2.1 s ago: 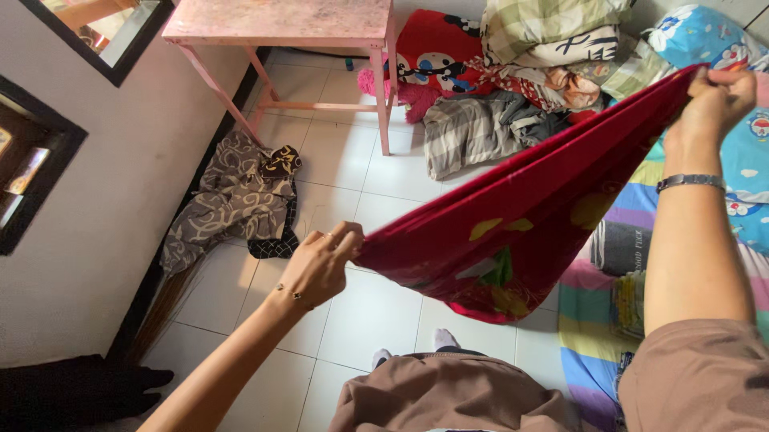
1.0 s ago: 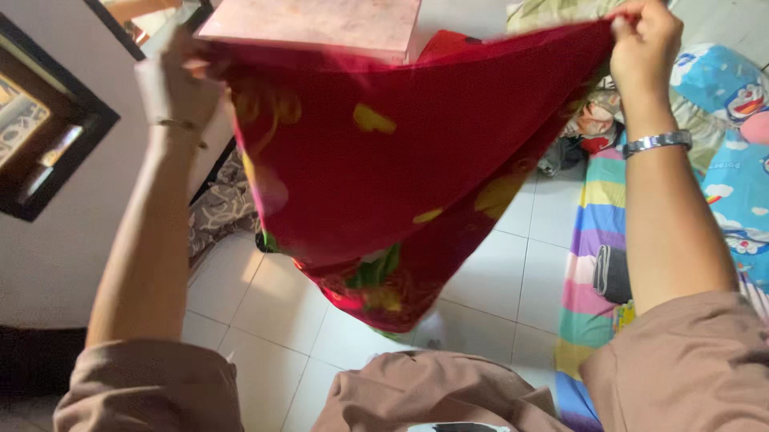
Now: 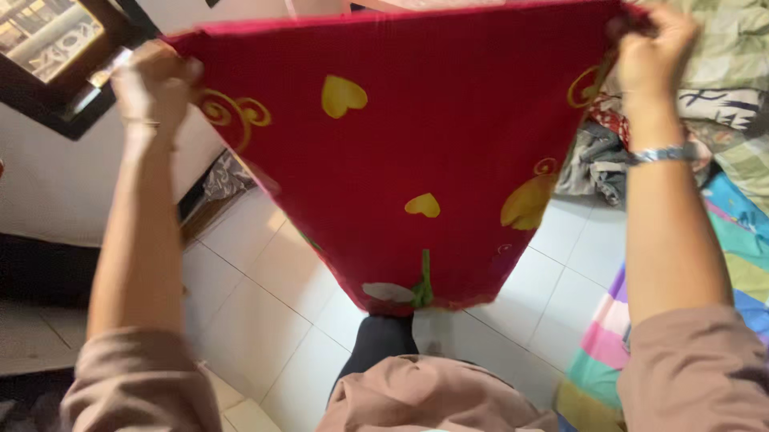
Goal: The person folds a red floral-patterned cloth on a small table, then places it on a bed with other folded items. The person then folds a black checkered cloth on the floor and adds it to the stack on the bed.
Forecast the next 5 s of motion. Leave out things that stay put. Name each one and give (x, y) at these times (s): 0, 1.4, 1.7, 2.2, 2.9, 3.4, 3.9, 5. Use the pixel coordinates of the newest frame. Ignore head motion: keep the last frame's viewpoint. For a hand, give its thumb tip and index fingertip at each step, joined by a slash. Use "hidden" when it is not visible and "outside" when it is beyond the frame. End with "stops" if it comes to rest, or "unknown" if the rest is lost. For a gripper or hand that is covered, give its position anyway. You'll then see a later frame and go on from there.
red floral cloth: (408, 156) (403, 316) (421, 356) (422, 340) (419, 256) (429, 266) (424, 256) (415, 229)
left hand: (171, 74)/(178, 65) (314, 427)/(315, 417) outside (295, 302)/(291, 301) (390, 226)/(365, 197) (326, 275)/(307, 263) (334, 307)/(331, 314) (324, 290)/(329, 291)
right hand: (629, 36)/(624, 15) (535, 387)/(523, 376) (555, 424)/(549, 419) (532, 245)/(529, 238) (475, 181)/(482, 157) (514, 226)/(524, 207) (525, 264)/(548, 247) (532, 249)/(526, 246)

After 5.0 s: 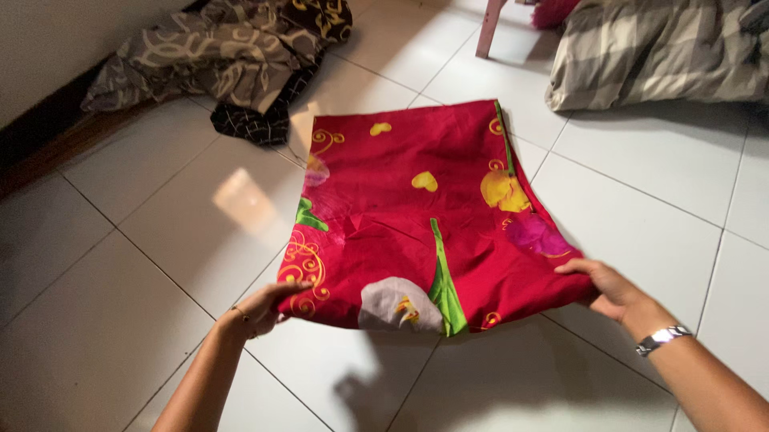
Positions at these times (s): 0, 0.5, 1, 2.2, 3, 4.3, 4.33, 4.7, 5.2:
red floral cloth: (427, 226) (430, 270) (427, 288) (430, 310) (439, 313) (419, 243) (420, 240) (424, 233) (428, 231)
left hand: (305, 285)/(309, 287) (260, 335)/(253, 255) (290, 236)/(292, 265) (291, 248)/(277, 248) (301, 284)/(269, 277) (290, 308)/(278, 303) (291, 311)/(276, 304) (315, 293)/(317, 298) (268, 259)/(295, 243)
right hand: (563, 268)/(550, 265) (646, 297)/(637, 294) (522, 224)/(520, 224) (522, 232)/(531, 232) (491, 246)/(506, 223) (541, 258)/(553, 260) (542, 256)/(553, 257) (471, 271)/(485, 237) (381, 230)/(354, 213)

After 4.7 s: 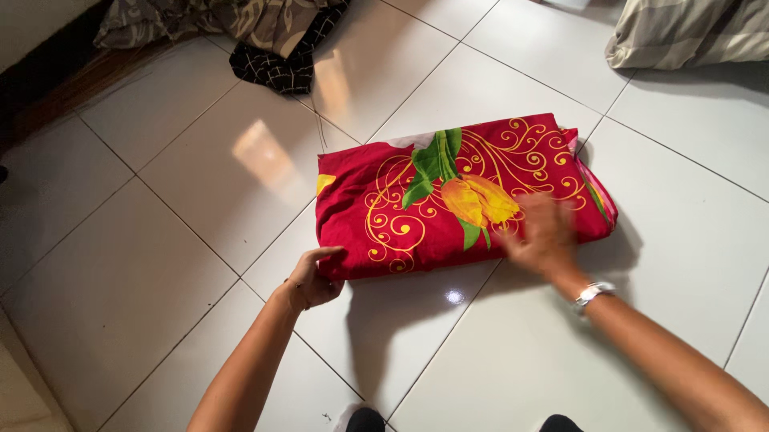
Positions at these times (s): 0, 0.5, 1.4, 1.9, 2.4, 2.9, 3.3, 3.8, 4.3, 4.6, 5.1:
red floral cloth: (457, 198) (465, 196) (449, 239) (460, 243) (457, 246) (460, 249) (464, 249) (458, 263) (471, 271) (469, 285) (470, 277)
left hand: (337, 253)/(338, 258) (291, 216)/(318, 200) (349, 271)/(362, 256) (369, 282)/(361, 281) (377, 294)/(367, 293) (367, 297)/(371, 298) (375, 314)/(370, 316) (377, 302)/(364, 313) (391, 322)/(368, 315) (432, 294)/(442, 263) (366, 291)/(406, 279)
right hand: (504, 242)/(524, 206) (414, 192)/(385, 171) (537, 284)/(515, 251) (453, 384)/(455, 339) (495, 373)/(489, 342) (479, 381)/(485, 344) (511, 374)/(507, 370) (499, 388)/(505, 377) (542, 361)/(553, 346) (520, 320)/(520, 285) (556, 346)/(521, 316)

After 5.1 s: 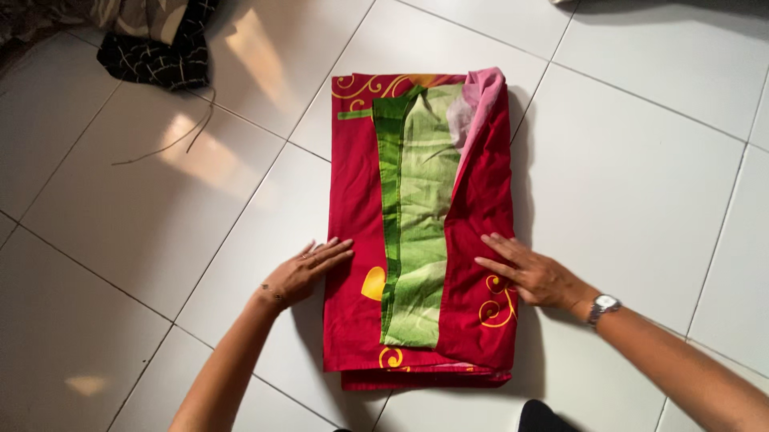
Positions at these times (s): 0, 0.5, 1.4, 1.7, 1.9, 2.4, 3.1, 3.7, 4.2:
red floral cloth: (421, 228) (419, 225) (426, 250) (415, 253) (415, 262) (414, 264) (399, 253) (393, 254) (403, 247)
left hand: (319, 269)/(356, 247) (327, 278)/(368, 258) (344, 226)/(333, 229) (338, 210)/(328, 221) (336, 213)/(321, 222) (450, 273)/(446, 227) (436, 241)/(427, 207) (368, 218)/(364, 191) (315, 190)/(299, 172)
right hand: (516, 274)/(476, 255) (511, 267)/(465, 267) (488, 200)/(500, 185) (466, 183)/(470, 189) (461, 194)/(466, 197) (484, 209)/(500, 204) (478, 297)/(485, 283) (432, 245)/(477, 218) (463, 244)/(460, 237)

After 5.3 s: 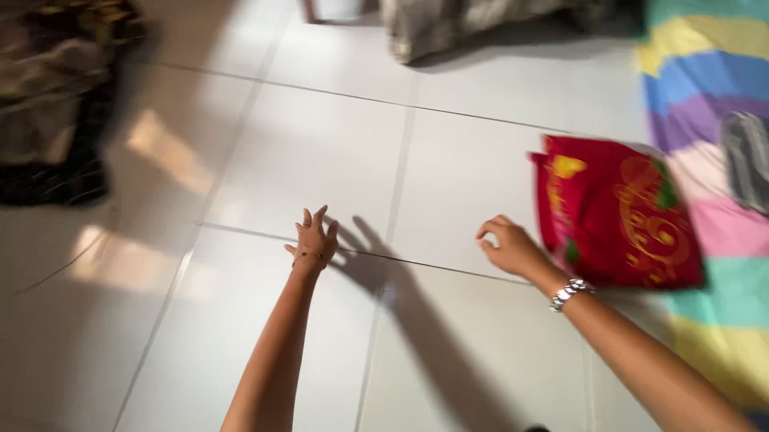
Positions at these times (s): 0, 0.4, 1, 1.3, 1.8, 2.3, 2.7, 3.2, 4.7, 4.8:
black checkered cloth: (60, 178) (60, 178) (162, 205) (195, 211) (232, 187) (318, 229) (338, 191) (242, 63) (223, 66) (225, 65)
left hand: (333, 223)/(322, 209) (261, 259)/(244, 249) (242, 225)/(212, 210) (299, 227)/(287, 224) (345, 271)/(341, 278) (297, 245)/(272, 247) (211, 185)/(227, 180) (115, 65)/(95, 27) outside/(40, 6) outside
right hand: (480, 243)/(480, 240) (338, 252)/(336, 220) (342, 297)/(331, 242) (326, 286)/(318, 236) (304, 197)/(316, 199) (356, 206)/(356, 205) (355, 90)/(351, 92) outside outside outside

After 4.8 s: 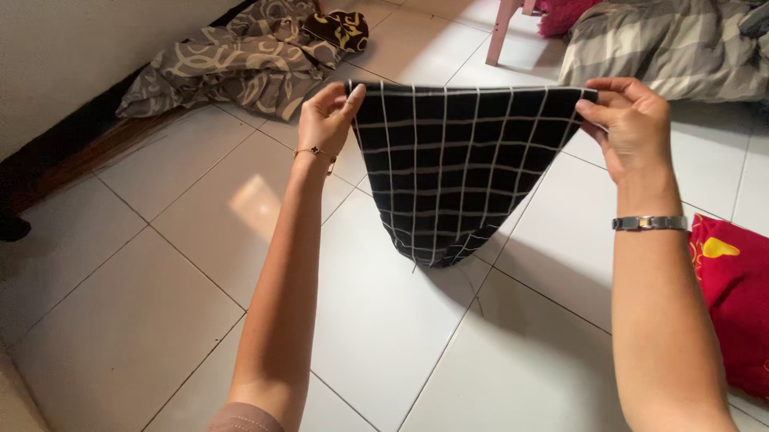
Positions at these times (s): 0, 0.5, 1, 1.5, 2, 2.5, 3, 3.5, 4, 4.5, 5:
black checkered cloth: (454, 166) (445, 183) (456, 227) (445, 296) (451, 339) (456, 355) (453, 371) (461, 367) (480, 266) (471, 331) (472, 348)
left hand: (366, 89)/(363, 95) (352, 160)/(344, 149) (347, 146)/(346, 148) (377, 237)/(375, 240) (383, 370)/(383, 370) (396, 383)/(379, 375) (451, 380)/(442, 335) (417, 363)/(403, 353) (454, 275)/(463, 265) (429, 379)/(439, 368) (446, 346)/(422, 327)
right hand: (585, 104)/(594, 82) (586, 157)/(583, 147) (599, 110)/(605, 102) (523, 259)/(521, 257) (529, 400)/(536, 402) (530, 410)/(542, 412) (470, 395)/(467, 350) (486, 353)/(489, 338) (505, 265)/(500, 252) (535, 381)/(502, 368) (519, 352)/(526, 372)

